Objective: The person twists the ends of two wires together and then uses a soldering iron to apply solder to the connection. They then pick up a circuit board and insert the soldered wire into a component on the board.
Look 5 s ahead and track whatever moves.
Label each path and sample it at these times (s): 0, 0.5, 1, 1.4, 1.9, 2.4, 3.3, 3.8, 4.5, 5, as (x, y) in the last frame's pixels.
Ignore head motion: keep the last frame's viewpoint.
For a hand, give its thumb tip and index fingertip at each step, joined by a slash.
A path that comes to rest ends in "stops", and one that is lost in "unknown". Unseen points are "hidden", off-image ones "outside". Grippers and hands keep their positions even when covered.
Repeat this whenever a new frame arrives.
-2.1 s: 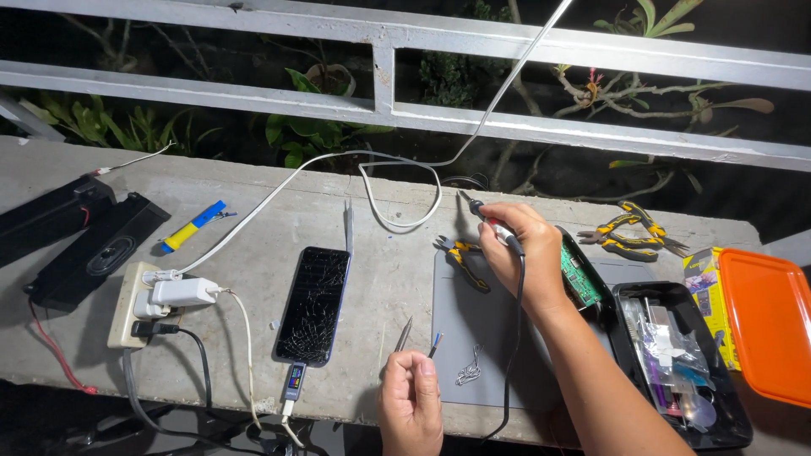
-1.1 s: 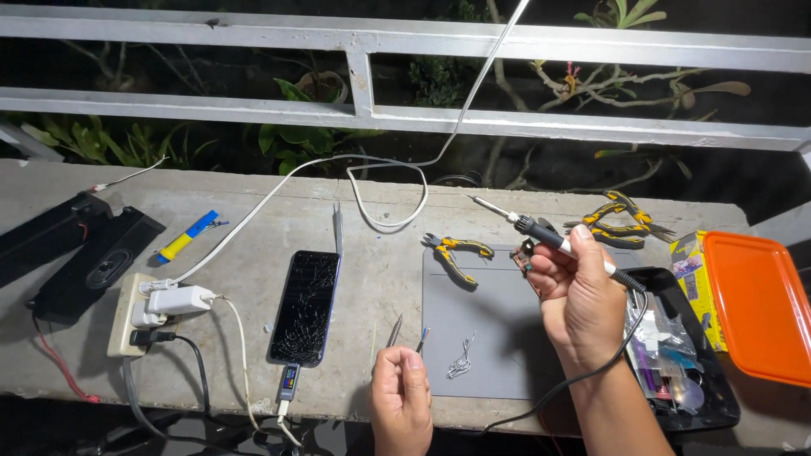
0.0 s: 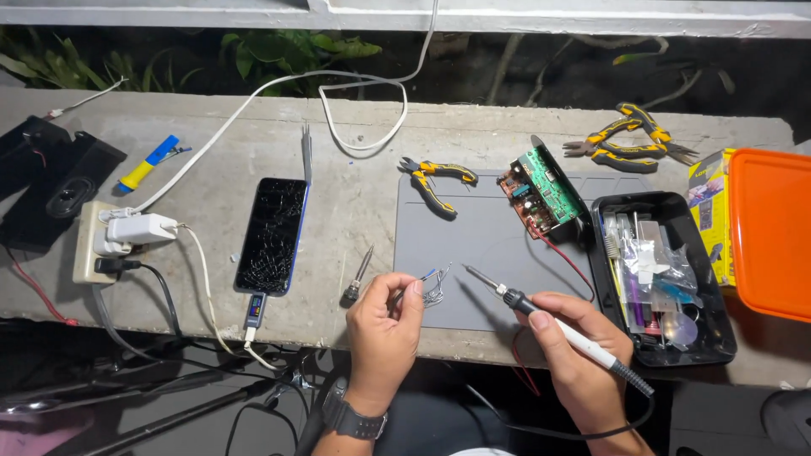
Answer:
black cable with blue wire end: (419, 281) (419, 277) (423, 277) (430, 269) stops
left hand: (414, 286)/(416, 289) (415, 285)/(416, 289) (420, 283)/(421, 287) (427, 273)/(429, 280) (425, 271)/(430, 276) stops

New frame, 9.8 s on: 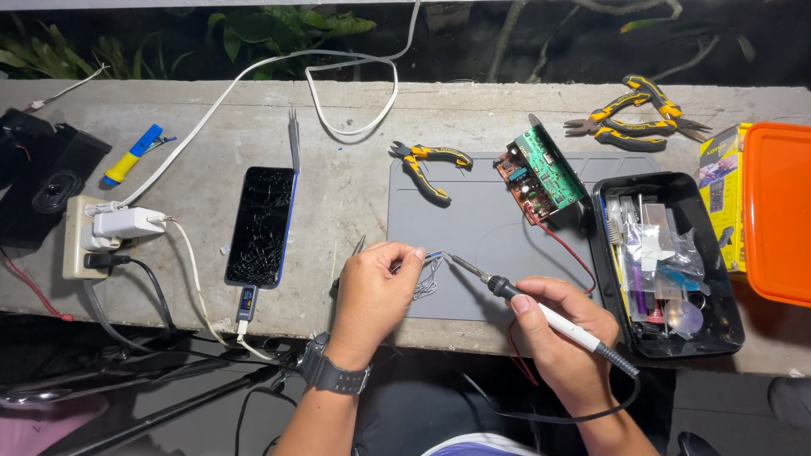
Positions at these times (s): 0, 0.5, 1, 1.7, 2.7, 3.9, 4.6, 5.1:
soldering iron with white and black handle: (532, 307) (530, 306) (532, 308) (530, 309) (535, 309) (530, 307) (546, 305) (475, 273)
black cable with blue wire end: (426, 257) (426, 258) (426, 259) (427, 261) (425, 260) (425, 258) (388, 247) (249, 275)
left hand: (417, 252)/(422, 271) (419, 253)/(423, 270) (418, 253)/(422, 272) (418, 254)/(422, 272) (416, 253)/(420, 272) (416, 252)/(419, 274) (379, 245)/(391, 260) (270, 293)/(267, 277)
right hand: (520, 300)/(523, 286) (517, 301)/(519, 287) (518, 301)/(521, 289) (517, 302)/(520, 289) (522, 302)/(524, 290) (517, 300)/(520, 288) (532, 298)/(538, 283) (469, 287)/(474, 243)

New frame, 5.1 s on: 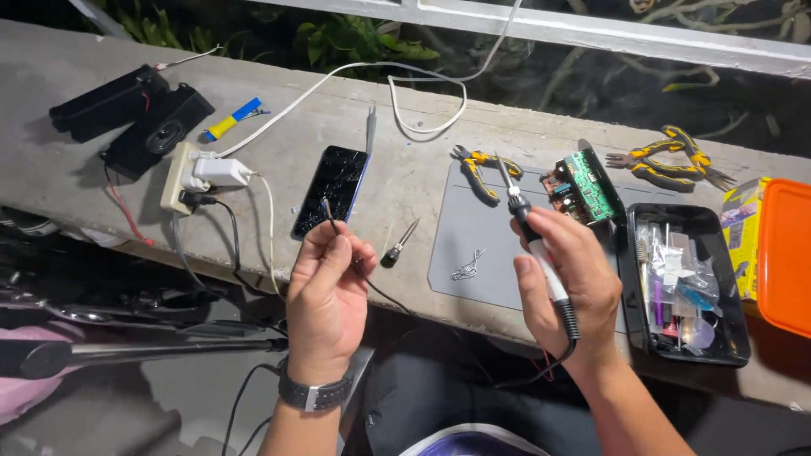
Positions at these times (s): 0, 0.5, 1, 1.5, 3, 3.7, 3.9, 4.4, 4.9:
soldering iron with white and black handle: (533, 238) (515, 203) (479, 164) (428, 189) (382, 229) stops
black cable with blue wire end: (332, 222) (353, 265) (483, 413) hidden (363, 292) (371, 264) (414, 280) (524, 328) (526, 332)
left hand: (346, 239)/(344, 228) (362, 288)/(364, 276) (475, 416)/(476, 411) (365, 318)/(370, 307) (357, 305)/(365, 302) (375, 271)/(374, 277) (413, 284)/(412, 283) (526, 336)/(527, 337) (532, 341)/(531, 337)
right hand: (523, 253)/(533, 218) (498, 226)/(497, 207) (504, 199)/(463, 153) (442, 217)/(414, 172) (405, 259)/(376, 225) (391, 308)/(383, 304) (422, 331)/(413, 329) (530, 327)/(525, 330) (533, 331)/(535, 333)

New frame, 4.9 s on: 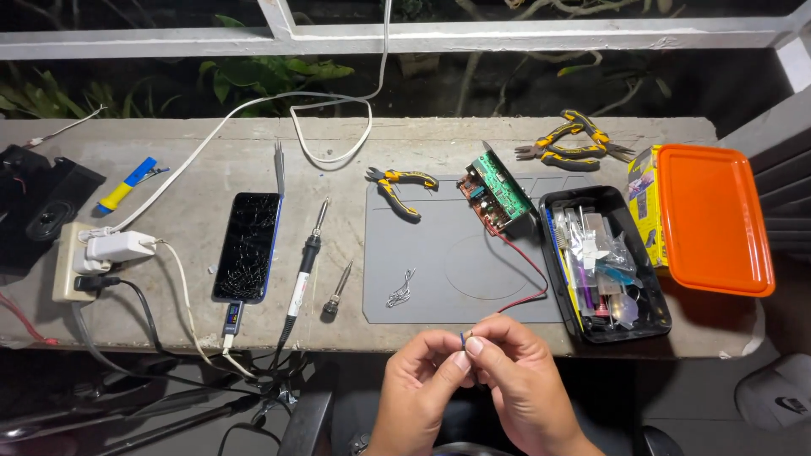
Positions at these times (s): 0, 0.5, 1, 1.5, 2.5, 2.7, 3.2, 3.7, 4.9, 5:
black cable with blue wire end: (464, 347) (475, 358) (480, 356) (470, 357) (477, 364) (485, 365) (498, 381) (455, 386) (425, 361) (417, 363)
left hand: (468, 356)/(468, 352) (477, 362)/(477, 354) (483, 358)/(485, 368) (472, 356)/(469, 357) (474, 368)/(468, 370) (487, 372)/(480, 373) (351, 387)/(362, 368) (372, 394)/(356, 377) (428, 368)/(423, 366) (424, 367)/(420, 367)
right hand: (471, 343)/(473, 345) (481, 350)/(489, 351) (485, 353)/(482, 355) (482, 353)/(485, 359) (490, 363)/(481, 353) (494, 366)/(491, 367) (519, 372)/(510, 370) (471, 369)/(464, 374) (431, 353)/(432, 361) (421, 354)/(423, 364)

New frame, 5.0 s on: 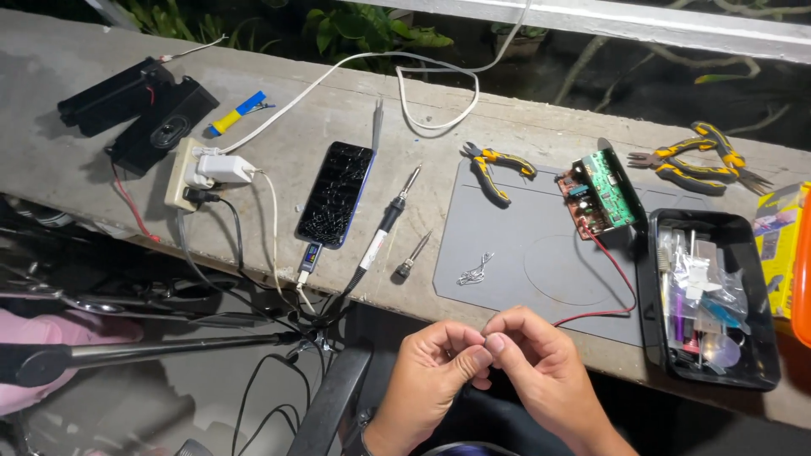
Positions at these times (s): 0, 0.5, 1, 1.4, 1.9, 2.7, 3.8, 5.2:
black cable with blue wire end: (484, 345) (482, 327) (435, 314) (433, 316) (562, 277) (655, 196) hidden (609, 334)
green circuit board assembly with black panel and red lead: (601, 191) (601, 191) (601, 191) (601, 191) (601, 191) (600, 189) (611, 334) (509, 281)
left hand: (491, 350)/(485, 350) (482, 341)/(484, 337) (445, 324)/(443, 323) (441, 329)/(434, 348) (491, 318)/(466, 348) (542, 305)/(544, 299) (541, 375)/(531, 264) (520, 328)/(449, 248)
right hand: (492, 337)/(491, 348) (514, 304)/(509, 318) (454, 346)/(442, 342) (455, 350)/(448, 353) (563, 312)/(556, 313) (630, 211)/(636, 202) (599, 365)/(624, 385) (605, 362)/(611, 333)

